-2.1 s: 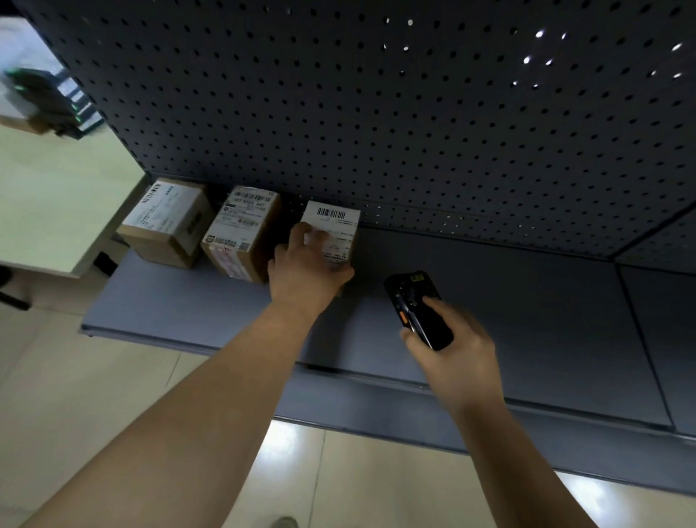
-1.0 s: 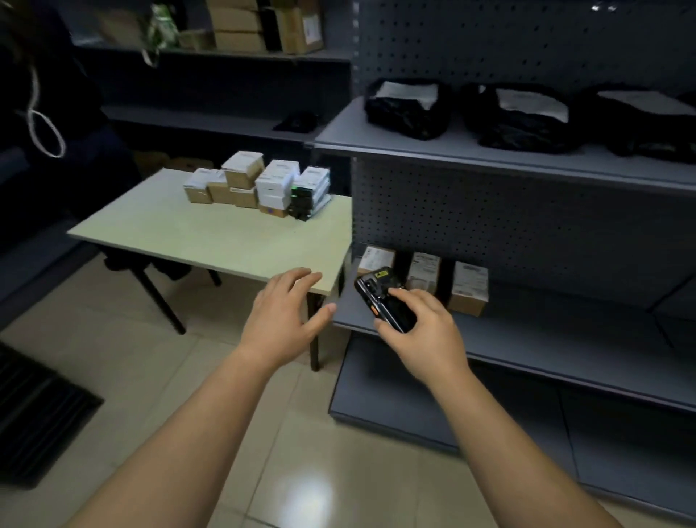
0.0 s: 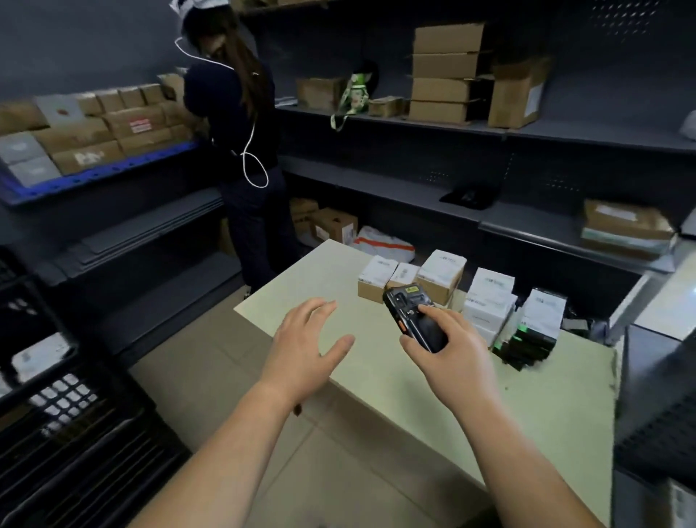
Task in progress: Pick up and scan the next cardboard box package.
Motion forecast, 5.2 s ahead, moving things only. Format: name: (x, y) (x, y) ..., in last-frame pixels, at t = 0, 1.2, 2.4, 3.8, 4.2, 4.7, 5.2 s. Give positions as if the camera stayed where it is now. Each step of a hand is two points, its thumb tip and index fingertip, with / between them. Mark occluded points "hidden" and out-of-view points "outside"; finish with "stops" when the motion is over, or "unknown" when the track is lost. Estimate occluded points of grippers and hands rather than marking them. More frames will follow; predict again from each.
black handheld barcode scanner: (415, 317) (481, 266) (453, 140) (449, 387) outside hidden hidden
small cardboard box with white shipping label: (442, 274) (441, 263) (427, 127) (393, 301) outside hidden hidden
left hand: (349, 332)/(334, 300) (451, 277)/(444, 262) (435, 159)/(430, 136) (381, 345)/(391, 304) outside unknown
right hand: (405, 337)/(418, 305) (472, 274)/(485, 264) (440, 149)/(457, 128) (415, 405)/(463, 380) outside unknown

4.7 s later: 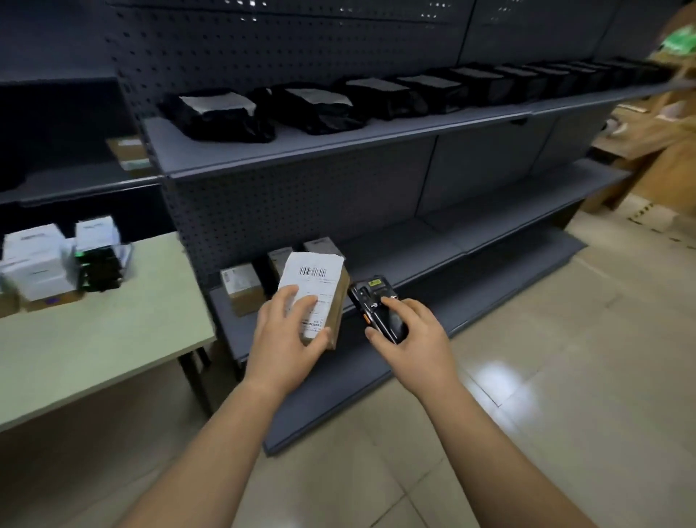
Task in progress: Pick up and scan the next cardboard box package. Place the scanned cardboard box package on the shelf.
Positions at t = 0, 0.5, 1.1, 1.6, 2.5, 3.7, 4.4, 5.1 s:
black handheld barcode scanner: (377, 309) (448, 245) (421, 233) (410, 231) (425, 215) outside outside outside
small cardboard box with white shipping label: (314, 295) (394, 244) (383, 244) (368, 241) (399, 212) hidden hidden hidden
left hand: (325, 328)/(312, 298) (411, 261)/(395, 244) (399, 252)/(384, 245) (386, 248)/(368, 242) (404, 224)/(382, 220) outside outside outside
right hand: (370, 330)/(381, 301) (446, 256)/(449, 241) (423, 241)/(420, 231) (413, 237)/(408, 228) (431, 222)/(420, 214) outside outside outside

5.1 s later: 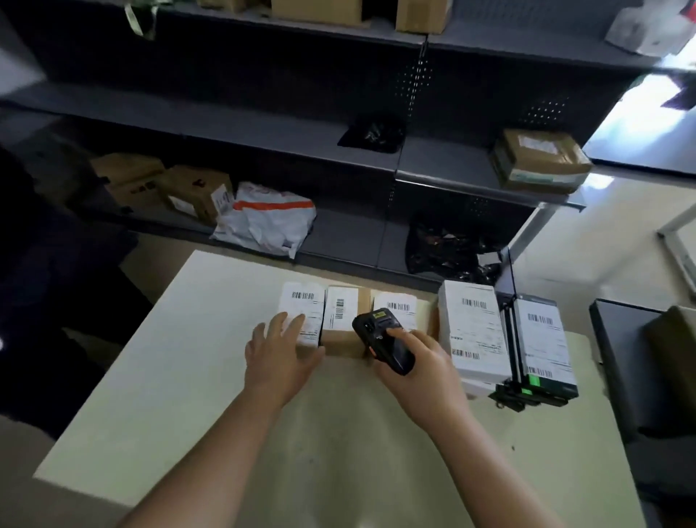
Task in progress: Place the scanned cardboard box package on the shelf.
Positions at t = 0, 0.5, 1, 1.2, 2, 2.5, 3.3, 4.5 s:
black handheld barcode scanner: (384, 339) (369, 318) (427, 260) (498, 213) (562, 113) (564, 185) (560, 404) hidden
small cardboard box with white shipping label: (300, 314) (295, 316) (315, 206) (338, 129) (336, 52) (343, 76) (335, 256) hidden
left hand: (322, 343)/(300, 312) (313, 342)/(301, 310) (347, 257)/(325, 209) (377, 201)/(351, 137) (375, 150)/(353, 72) (374, 175)/(356, 102) (373, 355)/(340, 256) unknown
right hand: (377, 362)/(387, 328) (361, 339)/(373, 309) (413, 286)/(433, 244) (471, 248)/(498, 190) (530, 175)/(567, 58) (546, 247)/(560, 127) (513, 473)/(560, 364) unknown

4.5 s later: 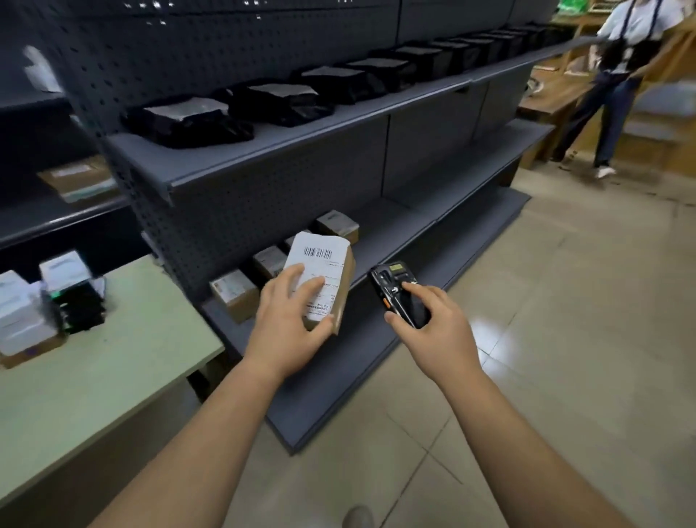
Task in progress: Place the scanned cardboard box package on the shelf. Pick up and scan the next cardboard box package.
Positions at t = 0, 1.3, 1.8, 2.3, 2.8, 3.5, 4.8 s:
black handheld barcode scanner: (398, 294) (427, 195) (412, 203) (409, 202) (416, 194) (435, 187) outside
small cardboard box with white shipping label: (321, 279) (399, 191) (388, 201) (380, 195) (393, 184) (458, 155) hidden
left hand: (329, 317)/(320, 280) (406, 210)/(391, 204) (395, 220)/(380, 217) (385, 212)/(367, 208) (396, 199)/(374, 201) (441, 204)/(408, 205) outside
right hand: (388, 313)/(400, 285) (431, 198)/(424, 194) (417, 209)/(410, 202) (415, 205)/(406, 202) (422, 198)/(413, 194) (449, 194)/(423, 186) outside

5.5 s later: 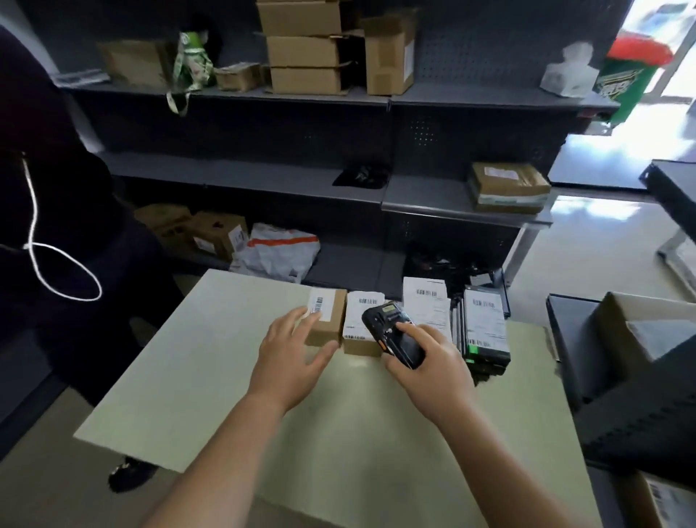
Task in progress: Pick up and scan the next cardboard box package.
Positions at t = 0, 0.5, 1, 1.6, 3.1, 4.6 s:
black handheld barcode scanner: (394, 334) (380, 318) (375, 319) (401, 223) (389, 174) hidden
brown cardboard box with narrow barcode label: (325, 316) (325, 316) (323, 315) (331, 198) (320, 155) outside
left hand: (334, 339)/(317, 310) (340, 318)/(329, 301) (335, 330)/(325, 311) (343, 232)/(327, 199) (314, 211)/(305, 171) unknown
right hand: (383, 355)/(396, 325) (371, 332)/(385, 311) (367, 335)/(379, 313) (391, 245)/(403, 213) (390, 202)/(379, 147) unknown

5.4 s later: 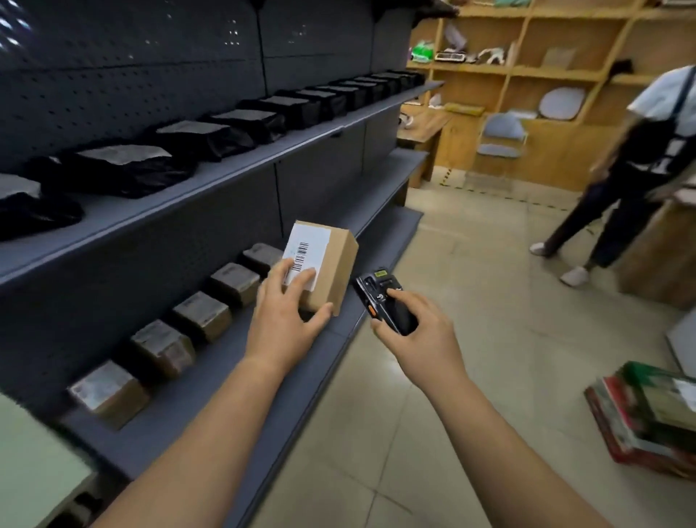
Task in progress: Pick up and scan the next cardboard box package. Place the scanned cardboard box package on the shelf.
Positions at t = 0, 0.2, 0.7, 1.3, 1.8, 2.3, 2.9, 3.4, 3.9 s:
black handheld barcode scanner: (385, 302) (416, 271) (409, 215) (354, 205) (346, 215) (337, 219) (342, 209) (357, 200) (324, 287)
brown cardboard box with narrow barcode label: (320, 266) (359, 245) (365, 211) (319, 218) (312, 237) (293, 241) stops
left hand: (328, 305)/(311, 274) (364, 274)/(353, 249) (375, 224)/(363, 211) (335, 218)/(321, 214) (330, 233)/(317, 233) (312, 236)/(296, 236) (324, 213)/(305, 219) (364, 208)/(339, 215) (336, 321)/(305, 337)
right hand: (372, 321)/(385, 292) (406, 284)/(418, 264) (406, 222)/(410, 212) (357, 209)/(352, 205) (353, 217)/(343, 216) (344, 221)/(334, 220) (349, 212)/(339, 210) (368, 205)/(349, 200) (341, 293)/(310, 284)

